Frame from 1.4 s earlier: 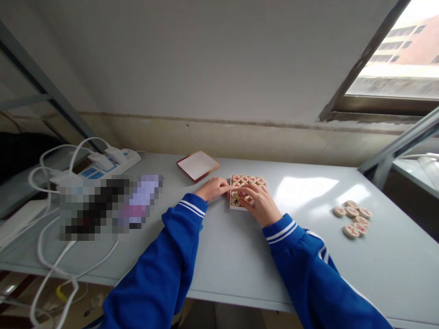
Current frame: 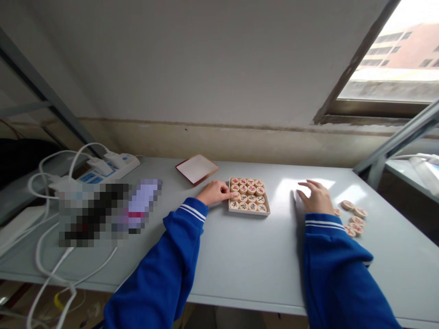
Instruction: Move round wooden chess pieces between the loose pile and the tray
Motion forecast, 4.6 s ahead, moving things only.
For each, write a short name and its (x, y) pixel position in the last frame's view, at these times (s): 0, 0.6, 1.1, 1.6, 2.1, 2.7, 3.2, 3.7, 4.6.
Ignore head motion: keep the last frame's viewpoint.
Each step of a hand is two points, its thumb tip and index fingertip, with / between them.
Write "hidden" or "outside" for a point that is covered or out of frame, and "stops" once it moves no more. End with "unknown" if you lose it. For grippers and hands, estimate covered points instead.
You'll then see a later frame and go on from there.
round wooden chess piece: hidden (278, 185) (247, 192) (244, 195) stops
round wooden chess piece: (336, 212) (336, 212) (336, 212) (336, 212) (336, 212) (307, 200) (254, 196) stops
round wooden chess piece: (361, 213) (361, 213) (361, 213) (361, 213) (361, 213) (361, 213) (361, 213) (361, 213) (289, 193)
left hand: (239, 195)/(225, 200) (237, 194)/(225, 200) (231, 193)/(223, 198) stops
right hand: (298, 190)/(297, 184) (274, 186)/(273, 181) (248, 198)/(244, 190) (246, 199)/(242, 193) (253, 195)/(251, 190) (307, 196)/(304, 193) (254, 200)/(250, 194) (272, 193)/(270, 184) (288, 196)/(286, 191)

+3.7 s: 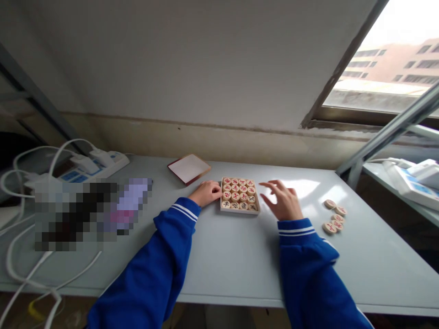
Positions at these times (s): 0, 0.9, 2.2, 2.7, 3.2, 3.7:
round wooden chess piece: (340, 211) (279, 193) (253, 197) stops
round wooden chess piece: (329, 204) (329, 204) (329, 204) (329, 204) (329, 204) (273, 197)
round wooden chess piece: (338, 218) hidden hidden hidden (282, 205) hidden
right hand: (263, 192)/(261, 184) (278, 196)/(276, 191) (254, 201)/(252, 193) (256, 197)/(257, 197) (281, 204)/(283, 202) (271, 198)/(275, 193)

